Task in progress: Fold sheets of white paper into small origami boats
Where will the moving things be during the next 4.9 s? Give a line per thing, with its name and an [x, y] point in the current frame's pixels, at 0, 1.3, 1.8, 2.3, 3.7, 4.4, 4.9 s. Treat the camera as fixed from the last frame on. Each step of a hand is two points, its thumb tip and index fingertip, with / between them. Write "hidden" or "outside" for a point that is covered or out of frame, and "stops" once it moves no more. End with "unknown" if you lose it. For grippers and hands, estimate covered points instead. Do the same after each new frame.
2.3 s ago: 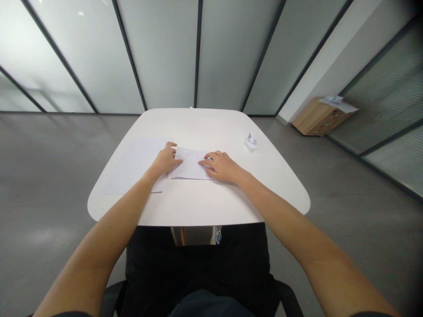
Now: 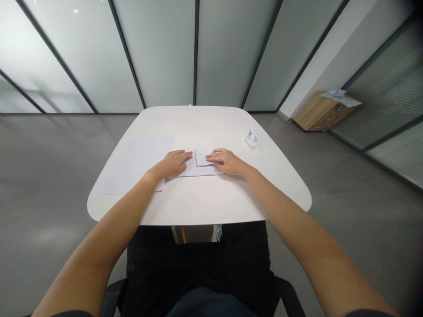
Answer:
white paper sheet with origami folds: [198, 165] [199, 163] [198, 164] [196, 163] [198, 161] [198, 160] [197, 152]
left hand: [184, 164]/[192, 156] [188, 170]/[191, 167] [181, 164]/[186, 160] [184, 166]/[188, 155] [181, 160]/[184, 161] [181, 163]/[183, 163] [181, 157]/[183, 147]
right hand: [216, 165]/[205, 161] [212, 167]/[208, 166] [214, 163]/[205, 157] [214, 163]/[206, 155] [214, 158]/[210, 160] [216, 162]/[212, 162] [214, 157]/[212, 155]

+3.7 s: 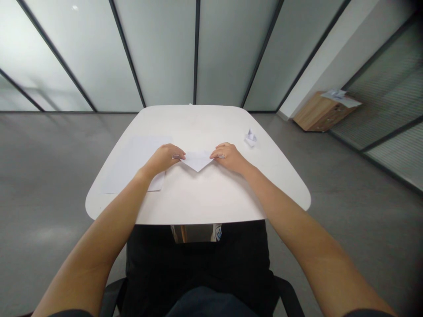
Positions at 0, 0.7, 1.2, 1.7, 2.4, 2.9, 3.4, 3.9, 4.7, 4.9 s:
white paper sheet with origami folds: [198, 160] [198, 159] [197, 151] [198, 152] [197, 153] [199, 154] [201, 157] [198, 150] stops
left hand: [180, 159]/[184, 160] [181, 162]/[183, 162] [181, 156]/[183, 146] [182, 157]/[189, 156] [188, 160]/[190, 154] [186, 156]/[193, 150] [192, 154]/[193, 152] [186, 146]/[189, 141] [189, 147]/[187, 144] [191, 148]/[189, 142]
right hand: [214, 158]/[209, 159] [215, 161]/[212, 161] [214, 156]/[211, 154] [213, 157]/[206, 152] [208, 162]/[205, 158] [208, 155]/[205, 154] [205, 150]/[209, 135] [203, 154]/[207, 147] [211, 146]/[209, 142] [211, 143]/[210, 141]

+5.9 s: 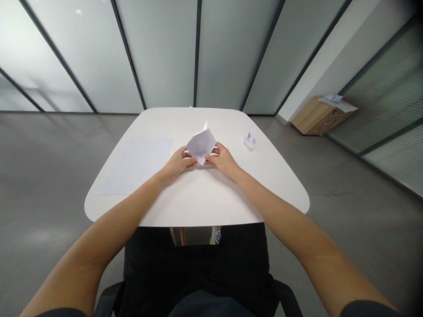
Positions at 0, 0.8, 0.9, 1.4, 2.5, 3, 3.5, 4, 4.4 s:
white paper sheet with origami folds: [202, 145] [195, 143] [193, 142] [191, 141] [197, 147] [196, 145] [197, 147] [198, 145] [200, 146]
left hand: [198, 160]/[195, 151] [199, 159]/[197, 152] [198, 160]/[198, 153] [198, 159]/[197, 153] [199, 160]/[198, 153] [202, 160]/[200, 153] [201, 162]/[200, 154] [203, 161]/[201, 157] [201, 160]/[201, 154]
right hand: [204, 157]/[208, 146] [200, 161]/[200, 148] [200, 164]/[199, 146] [202, 158]/[204, 154] [200, 161]/[203, 160] [201, 164]/[200, 152] [200, 161]/[202, 157] stops

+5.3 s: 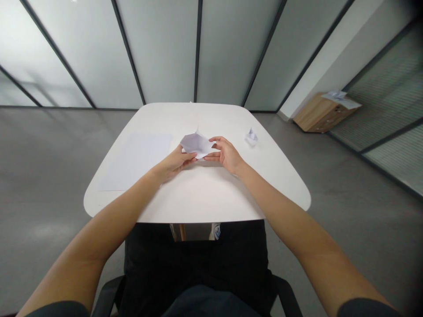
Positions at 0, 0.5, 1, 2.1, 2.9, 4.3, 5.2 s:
white paper sheet with origami folds: [198, 145] [199, 146] [199, 143] [199, 144] [202, 142] [201, 158] [201, 158]
left hand: [197, 154]/[193, 144] [199, 155]/[200, 147] [200, 154]/[194, 142] [201, 148]/[200, 153] [202, 154]/[201, 153] [192, 164]/[194, 160] [190, 154]/[192, 152]
right hand: [213, 143]/[211, 141] [210, 147]/[213, 145] [204, 154]/[201, 142] [201, 153]/[203, 150] [205, 147]/[218, 132] [208, 159]/[208, 158] [212, 156]/[211, 157]

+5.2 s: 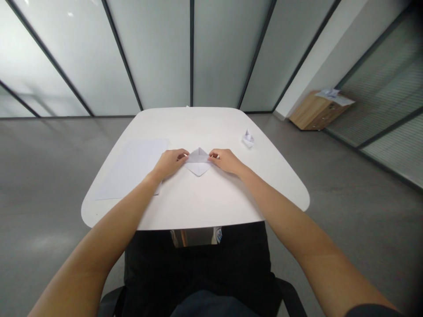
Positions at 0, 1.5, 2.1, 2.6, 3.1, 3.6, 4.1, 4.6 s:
left hand: [187, 158]/[189, 156] [187, 163]/[188, 158] [187, 155]/[189, 154] [184, 164]/[188, 162] [183, 166]/[186, 165] [183, 161]/[184, 157] [184, 160]/[188, 159] [186, 163]/[192, 160]
right hand: [209, 159]/[208, 160] [208, 160]/[206, 159] [211, 150]/[206, 151] [208, 162]/[204, 162] [209, 165]/[206, 165] [210, 161]/[207, 161] [209, 161]/[204, 154] [208, 160]/[200, 158]

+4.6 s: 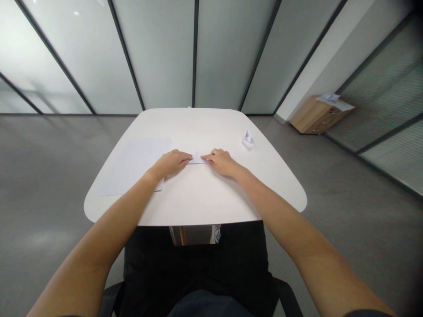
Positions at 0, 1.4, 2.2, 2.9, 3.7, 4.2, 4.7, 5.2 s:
white paper sheet with origami folds: [196, 158] [201, 151] [198, 153] [195, 153] [190, 156] [198, 152] [197, 155] [196, 156]
left hand: [187, 162]/[193, 160] [199, 163]/[199, 152] [198, 161]/[198, 145] [193, 158]/[192, 141] [186, 154]/[190, 143] [195, 154]/[194, 143] [190, 148]/[194, 147] [196, 158]/[194, 149]
right hand: [208, 160]/[201, 158] [200, 153]/[200, 148] [199, 156]/[197, 146] [202, 154]/[199, 146] [197, 156]/[193, 149] [205, 150]/[200, 142] [208, 152]/[200, 147] [201, 157]/[201, 152]

